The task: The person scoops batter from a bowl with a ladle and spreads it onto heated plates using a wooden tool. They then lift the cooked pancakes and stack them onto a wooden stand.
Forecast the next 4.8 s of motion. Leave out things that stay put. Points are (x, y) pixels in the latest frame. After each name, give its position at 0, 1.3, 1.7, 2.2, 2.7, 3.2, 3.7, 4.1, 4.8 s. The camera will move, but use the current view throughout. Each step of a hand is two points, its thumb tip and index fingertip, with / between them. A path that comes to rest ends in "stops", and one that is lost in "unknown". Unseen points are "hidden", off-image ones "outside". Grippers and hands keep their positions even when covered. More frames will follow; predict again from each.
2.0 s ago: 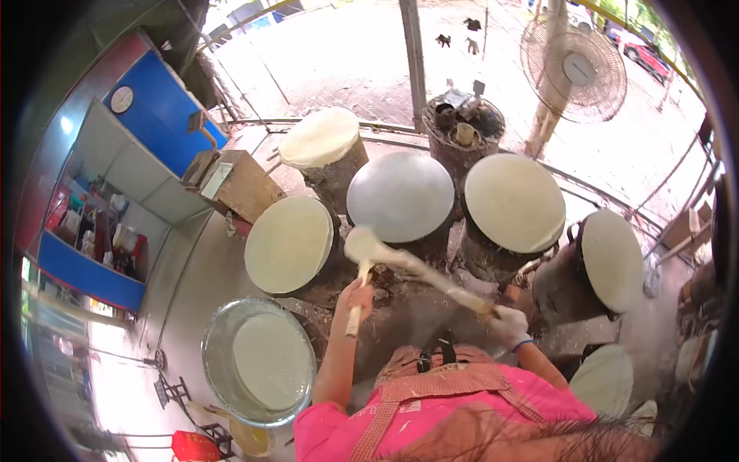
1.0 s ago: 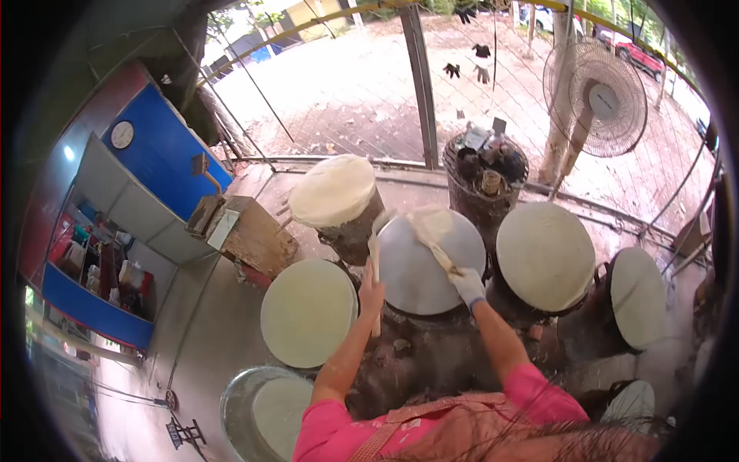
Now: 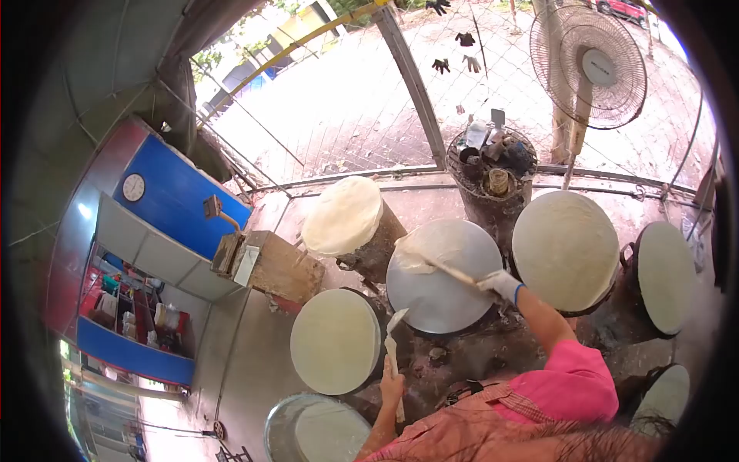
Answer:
metal ladle with wooden handle: (391, 350) (399, 412) (399, 430) (382, 444) (376, 456) (388, 446) (409, 429) (423, 420) (399, 427)
long flat wooden spreader: (448, 270) (446, 287) (445, 291) (445, 345) (430, 347) (479, 326) (478, 274) (479, 242) (468, 304)
left hand: (402, 377)/(387, 356) (419, 429)/(400, 421) (420, 446)/(400, 437) outside/(382, 450) outside outside (415, 450)/(410, 453) (431, 442)/(425, 449) (401, 445)/(396, 453)
right hand: (481, 288)/(479, 286) (493, 266)/(487, 270) (484, 267)/(480, 269) (468, 373)/(473, 366) (463, 366)/(466, 360) (498, 349)/(502, 346) (502, 315)/(505, 313) (493, 255)/(496, 254) (491, 332)/(492, 326)

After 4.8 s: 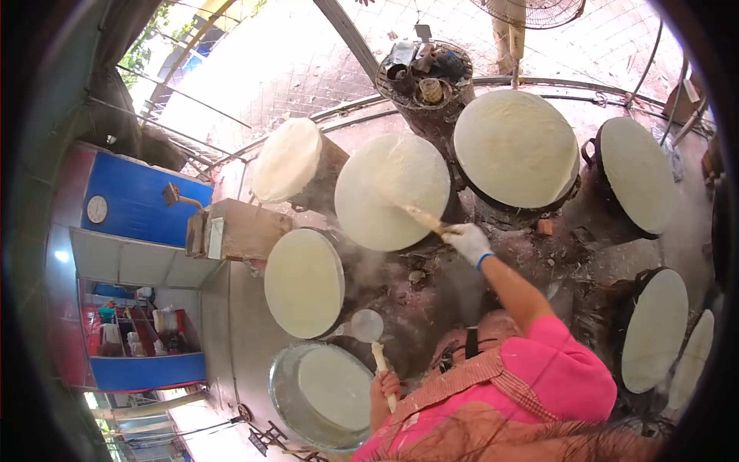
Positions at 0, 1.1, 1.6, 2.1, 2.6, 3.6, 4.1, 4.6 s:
metal ladle with wooden handle: (379, 356) (368, 276) (400, 319) (455, 328) (448, 327) (449, 330) (399, 369) (358, 364)
long flat wooden spreader: (416, 214) (426, 238) (464, 213) (560, 249) (510, 227) outside (321, 146) (254, 90)
large thin round pancake: (516, 149) (516, 149) (516, 149) (516, 149) (516, 149) (543, 54) (444, 110) (260, 154)
left hand: (385, 374)/(382, 384) (373, 284)/(379, 300) (400, 338)/(402, 358) (451, 337)/(446, 353) (449, 340)/(445, 357) (452, 343)/(453, 351) (408, 376)/(412, 388) (369, 370)/(374, 379)
right hand: (446, 238)/(447, 232) (468, 270)/(472, 262) (492, 247)/(503, 242) (588, 301)/(596, 298) (569, 234)/(570, 220) (573, 26)/(574, 26) (356, 101)/(358, 91) (265, 112)/(269, 117)

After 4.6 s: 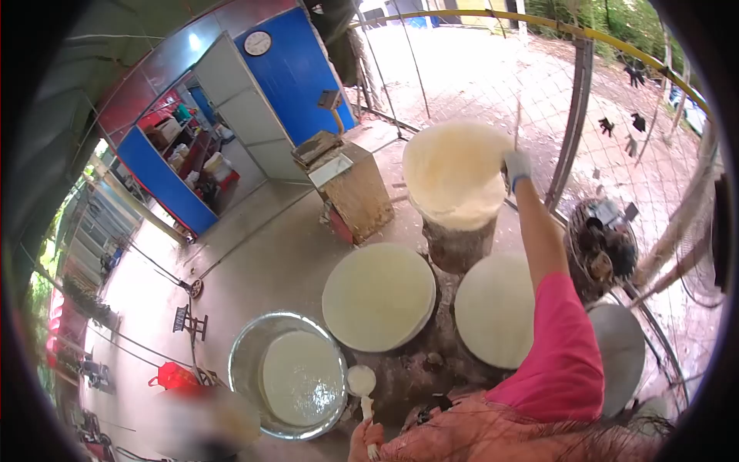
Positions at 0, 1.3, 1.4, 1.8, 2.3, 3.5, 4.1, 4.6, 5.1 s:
metal ladle with wooden handle: (367, 408) (298, 410) (297, 414) (241, 400) (183, 376) (617, 362) (613, 332) (535, 364) (543, 371)
long flat wooden spreader: (516, 129) (313, 388) (301, 391) (296, 392) (238, 354) (620, 410) (620, 374) (625, 385) (618, 371)
large thin round pancake: (457, 171) (459, 190) stops
left hand: (369, 419)/(368, 430) (305, 410)/(305, 409) (305, 410)/(305, 409) (245, 403)/(246, 407) (199, 396)/(198, 403) (612, 372)/(613, 366) (596, 346)/(615, 325) (510, 382)/(525, 361) (522, 396)/(531, 372)
right hand: (505, 154)/(504, 162) (340, 376)/(345, 370) (322, 380)/(329, 372) (325, 401)/(333, 393) (293, 394)/(296, 387) (595, 448)/(601, 443) (608, 396)/(607, 394) (609, 416)/(609, 413) (608, 401)/(608, 398)

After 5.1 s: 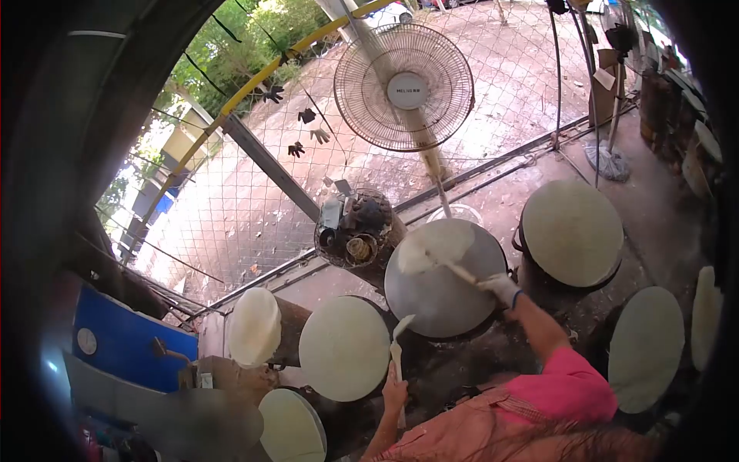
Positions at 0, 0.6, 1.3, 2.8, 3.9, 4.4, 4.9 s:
metal ladle with wooden handle: (396, 356) (398, 355) (393, 404) (366, 460) (392, 443) (416, 426) (389, 432)
long flat wooden spreader: (454, 268) (474, 256) (447, 294) (473, 342) (483, 329) (486, 249) (502, 257)
left hand: (405, 383)/(392, 365) (408, 383)/(392, 365) (415, 420)/(396, 412) outside (399, 460)/outside (419, 439)/(416, 449) (394, 447)/(389, 457)
right hand: (480, 285)/(479, 282) (487, 257)/(484, 257) (495, 280)/(489, 280) (498, 376)/(500, 370) (507, 352)/(509, 349) (507, 276)/(510, 270) (517, 295)/(514, 294)

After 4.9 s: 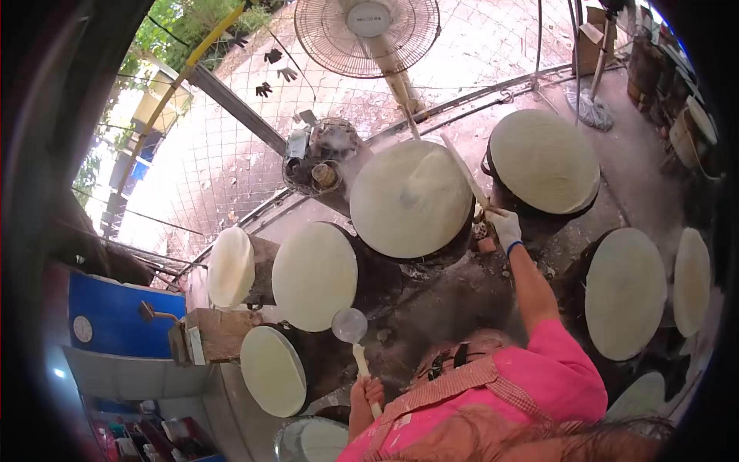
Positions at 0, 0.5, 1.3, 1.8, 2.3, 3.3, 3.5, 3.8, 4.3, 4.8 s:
metal ladle with wooden handle: (360, 359) (365, 355) (402, 250) (391, 313) (459, 352) (539, 406) (535, 419) (513, 410) (524, 383) (541, 368)
long flat wooden spreader: (466, 176) (455, 183) (445, 248) (460, 242) (592, 348) (576, 433) (588, 427) (629, 420) hidden hidden
large thin round pancake: (637, 400) (637, 400) (637, 400) (637, 400) (637, 400) (637, 400) (630, 445) (640, 440) hidden (699, 273)
left hand: (366, 376)/(362, 387) (367, 369)/(366, 372) (412, 252)/(407, 262) (394, 331)/(391, 350) (451, 355)/(435, 363) (531, 406)/(520, 410) (525, 421)/(515, 425) (503, 413)/(489, 419) (514, 390)/(502, 399) (537, 373)/(530, 384)
right hand: (484, 215)/(481, 214) (474, 197)/(475, 197) (472, 272)/(476, 270) (490, 274)/(494, 275) (572, 389)/(579, 386) outside outside/(593, 457) (623, 458)/(626, 455) unknown

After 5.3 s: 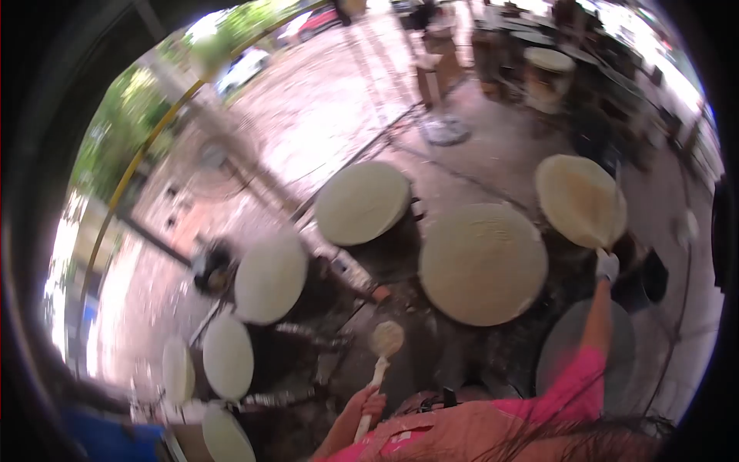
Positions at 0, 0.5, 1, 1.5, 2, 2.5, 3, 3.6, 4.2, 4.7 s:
metal ladle with wooden handle: (379, 373) outside outside outside hidden outside (524, 435) (608, 349) outside hidden
long flat wooden spreader: (615, 208) (337, 336) outside outside outside outside (584, 438) (614, 400) (606, 384) (582, 393)
left hand: (374, 384)/(368, 397) outside outside outside unknown
right hand: (599, 247)/(603, 253) (394, 334)/(392, 332) outside outside outside outside outside (596, 437)/(593, 433) (591, 412)/(593, 405) (578, 418)/(576, 414)

